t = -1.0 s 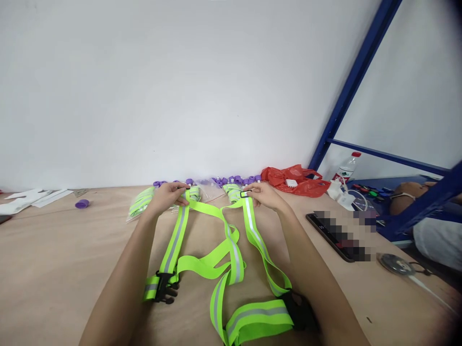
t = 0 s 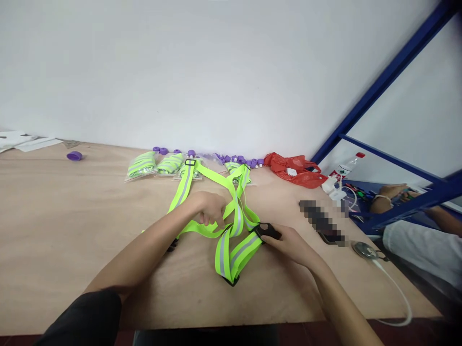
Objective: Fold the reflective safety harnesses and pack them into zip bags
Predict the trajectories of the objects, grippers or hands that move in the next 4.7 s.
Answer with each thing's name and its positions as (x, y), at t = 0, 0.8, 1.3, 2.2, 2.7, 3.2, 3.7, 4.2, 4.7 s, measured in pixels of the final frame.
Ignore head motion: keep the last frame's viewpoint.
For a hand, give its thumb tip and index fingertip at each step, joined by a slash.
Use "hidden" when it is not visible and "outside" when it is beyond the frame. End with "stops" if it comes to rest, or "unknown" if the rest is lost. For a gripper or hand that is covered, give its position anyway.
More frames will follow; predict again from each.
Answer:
neon yellow reflective safety harness with black buckle: (220, 216) (228, 212) (229, 212) (221, 218) stops
left hand: (221, 229)/(216, 224) (227, 229)/(225, 229) (194, 235)/(193, 235) (243, 306)/(255, 286) (243, 272)/(239, 258) (239, 262)/(242, 248) (238, 261)/(237, 248) (159, 239)/(171, 229) (163, 260)/(175, 239)
right hand: (262, 234)/(260, 231) (307, 213)/(308, 212) unknown

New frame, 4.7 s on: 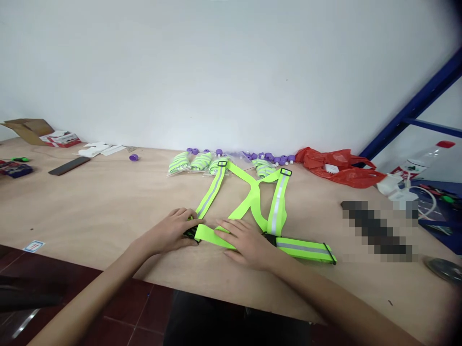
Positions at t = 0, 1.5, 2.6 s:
right hand: (225, 252)/(214, 233) (223, 256)/(215, 238) (289, 253)/(287, 254)

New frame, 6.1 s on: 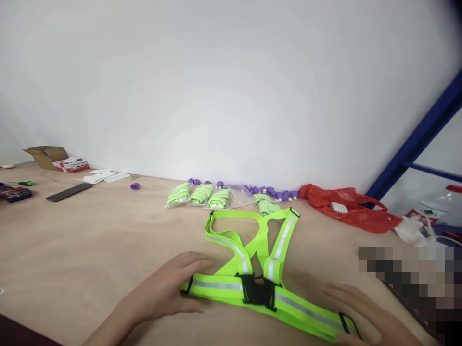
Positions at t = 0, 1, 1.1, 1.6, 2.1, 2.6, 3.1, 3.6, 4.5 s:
neon yellow reflective safety harness with black buckle: (256, 264) (256, 273) (256, 275) (257, 302) (256, 303) (261, 312) (265, 312) (268, 317) (270, 316)
left hand: (203, 307)/(219, 264) (177, 303)/(191, 281) (172, 311)/(187, 287) (156, 342)/(177, 302) outside outside outside outside outside
right hand: (329, 331)/(315, 294) outside/(347, 326) outside/(349, 335) outside (307, 249)/(308, 238) (298, 237)/(298, 232) (293, 233)/(291, 226) (291, 231)/(287, 224) (280, 226)/(281, 229)

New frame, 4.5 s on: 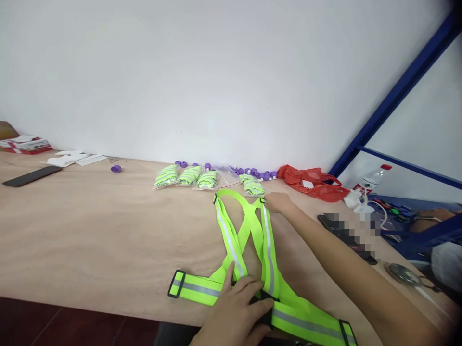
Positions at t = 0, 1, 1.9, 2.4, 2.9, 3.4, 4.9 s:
left hand: (271, 332)/(277, 304) (273, 329)/(274, 301) (269, 325)/(276, 289) (266, 321)/(276, 289) (269, 320)/(279, 289) (274, 330)/(284, 298) (184, 280)/(177, 280)
right hand: (261, 200)/(262, 202) (221, 186)/(215, 189) (258, 211)/(254, 201) (252, 218)/(250, 205) (244, 225)/(241, 212) (241, 222)/(237, 207) (330, 300)/(328, 292)

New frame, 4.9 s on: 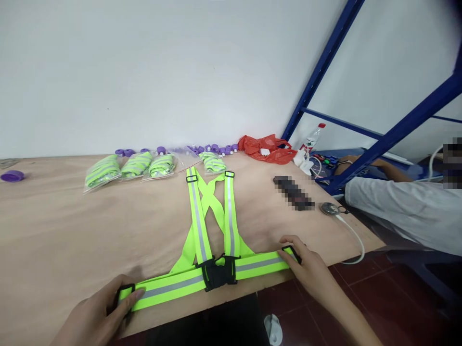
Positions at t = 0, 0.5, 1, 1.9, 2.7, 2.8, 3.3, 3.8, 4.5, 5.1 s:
neon yellow reflective safety harness with black buckle: (214, 242) (215, 239) (216, 239) (216, 240) (216, 236) (217, 237) (217, 240) (217, 236) (221, 233) (221, 234)
right hand: (281, 248)/(280, 242) (280, 256)/(284, 234) (274, 256)/(271, 243) (276, 253)/(266, 241) (274, 247)/(272, 240) (273, 247)/(273, 244) (264, 253)/(276, 233) (203, 303)/(198, 279) (246, 308)/(231, 306) (279, 260)/(290, 257)

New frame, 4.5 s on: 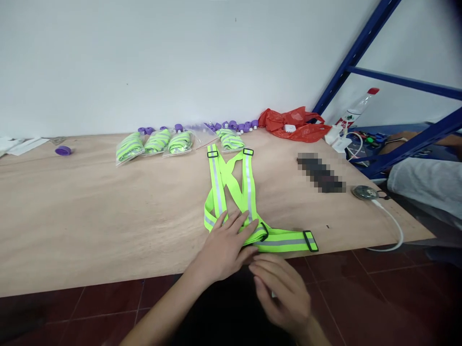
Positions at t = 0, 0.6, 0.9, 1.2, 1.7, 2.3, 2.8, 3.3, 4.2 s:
left hand: (257, 246)/(260, 222) (256, 252)/(265, 238) (261, 264)/(266, 241) (260, 244)/(266, 232) (256, 247)/(267, 230) (248, 250)/(266, 232) (250, 248)/(260, 233) (247, 265)/(250, 252) (225, 250)/(231, 235)
right hand: (259, 272)/(245, 267) (296, 237)/(308, 236) (302, 241)/(314, 246) (302, 228)/(307, 226) (309, 229)/(310, 209) (303, 221)/(308, 217) (299, 205)/(301, 198) (216, 235)/(214, 241) (243, 243)/(235, 241)

